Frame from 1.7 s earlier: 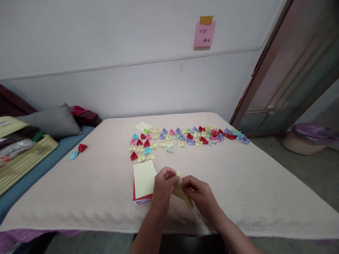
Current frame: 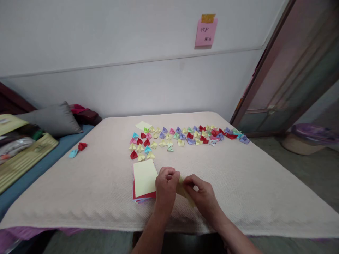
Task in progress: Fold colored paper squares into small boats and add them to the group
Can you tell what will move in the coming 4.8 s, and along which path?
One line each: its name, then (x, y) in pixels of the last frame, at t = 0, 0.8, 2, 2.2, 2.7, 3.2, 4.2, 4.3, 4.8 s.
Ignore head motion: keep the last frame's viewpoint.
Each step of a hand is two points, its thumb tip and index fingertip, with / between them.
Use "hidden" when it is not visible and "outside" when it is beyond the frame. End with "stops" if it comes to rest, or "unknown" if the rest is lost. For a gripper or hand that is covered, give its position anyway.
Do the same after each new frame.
folded yellow paper piece: (183, 189) (186, 191) (187, 189) (187, 190) (187, 192) (187, 194) stops
left hand: (176, 172)/(178, 176) (187, 180)/(177, 168) (181, 176)/(180, 176) (181, 177)/(181, 176) (180, 176)/(180, 177) (180, 180)/(179, 174) (177, 176)/(173, 169) (177, 176)/(174, 170) (180, 182)/(177, 172)
right hand: (185, 184)/(186, 189) (183, 182)/(189, 183) (186, 184)/(186, 176) (186, 183)/(187, 176) (185, 186)/(185, 178) (185, 187)/(185, 179) (186, 188)/(185, 180) stops

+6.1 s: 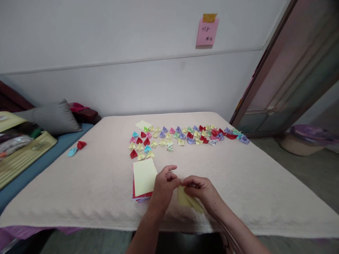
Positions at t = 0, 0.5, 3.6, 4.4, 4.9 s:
folded yellow paper piece: (187, 198) (186, 189) (180, 198) (184, 212) (184, 207)
flat pale yellow paper sheet: (145, 176) (145, 176) (145, 176) (176, 191) (156, 183)
right hand: (185, 189)/(182, 185) (188, 186)/(184, 182) (182, 194)/(185, 198) (192, 215)/(191, 223) (189, 204)/(192, 210)

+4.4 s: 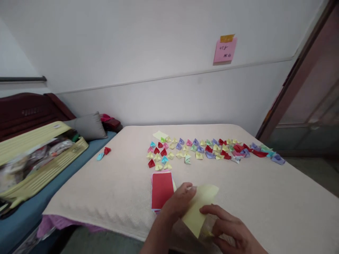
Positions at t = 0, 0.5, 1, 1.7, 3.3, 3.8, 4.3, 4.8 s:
folded yellow paper piece: (208, 231) (206, 227) (212, 221) (213, 203) (212, 181) (203, 177) (169, 222) (163, 229)
flat pale yellow paper sheet: (199, 207) (176, 195) (162, 188) (160, 187) (198, 167) (198, 167) (168, 186) (164, 186)
right hand: (216, 237)/(216, 246) (212, 225)/(216, 232) (213, 215)/(220, 223) (215, 199)/(219, 206) (214, 179)/(212, 173) (203, 176)/(204, 174) (179, 225)/(170, 224) (170, 233)/(166, 235)

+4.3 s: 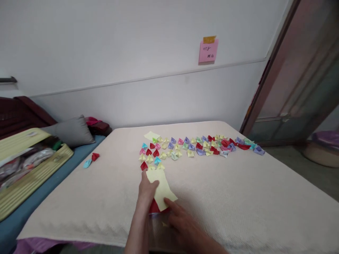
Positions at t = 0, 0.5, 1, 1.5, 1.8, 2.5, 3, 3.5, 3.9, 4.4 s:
folded yellow paper piece: (165, 226) (158, 234) (189, 215) (199, 196) (197, 199) stops
left hand: (155, 182)/(146, 168) (150, 181)/(145, 166) (170, 187)/(163, 174) (177, 179)/(176, 173) (190, 188)/(188, 182) (191, 188)/(195, 190) (193, 190)/(196, 190) (193, 190)/(193, 187) (196, 190)/(195, 188) (198, 192)/(197, 191)
right hand: (174, 227)/(166, 227) (166, 237)/(162, 239) (192, 211)/(197, 214) (202, 192)/(206, 198) (199, 194)/(202, 200) (200, 195)/(198, 194) (199, 193)/(198, 193) (199, 194)/(198, 195) stops

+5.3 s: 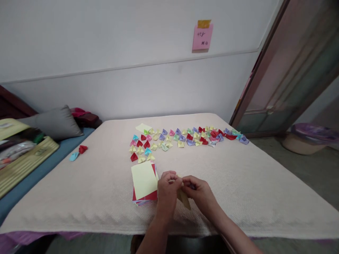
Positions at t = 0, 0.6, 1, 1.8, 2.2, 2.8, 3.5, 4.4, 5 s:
folded yellow paper piece: (183, 196) (183, 193) (185, 193) (184, 196) (186, 202) (188, 204) (181, 188) (181, 181) (181, 181)
left hand: (179, 179)/(180, 181) (182, 178)/(180, 181) (183, 180)/(180, 182) (183, 181)/(180, 177) (183, 191)/(183, 188) (183, 188)/(184, 191) (178, 178)/(176, 182) (172, 175)/(172, 172) (172, 175)/(173, 169)
right hand: (181, 186)/(181, 186) (185, 187)/(182, 182) (185, 187)/(184, 182) (185, 189)/(183, 181) (186, 196)/(187, 186) (188, 199)/(188, 187) (190, 194)/(190, 187) (195, 182)/(194, 179) (192, 185)/(186, 187)

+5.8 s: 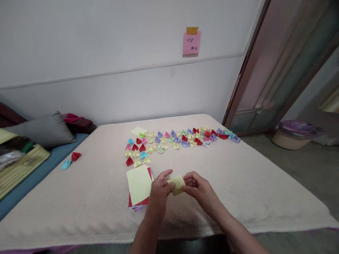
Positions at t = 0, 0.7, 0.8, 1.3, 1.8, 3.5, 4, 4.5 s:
folded yellow paper piece: (177, 185) (179, 184) (178, 185) (177, 180) (180, 184) (184, 193) (185, 170) (186, 167)
left hand: (176, 183)/(173, 170) (177, 184)/(175, 180) (178, 185)/(176, 182) (169, 182)/(173, 180) (172, 179)/(177, 179) (182, 186)/(183, 183) (161, 176)/(161, 178) (182, 181)/(180, 175)
right hand: (184, 185)/(186, 184) (186, 184)/(185, 183) (185, 185)/(184, 184) (189, 188)/(186, 191) (182, 186)/(183, 185) (188, 186)/(183, 182) (189, 172)/(190, 171) (189, 171)/(190, 170)

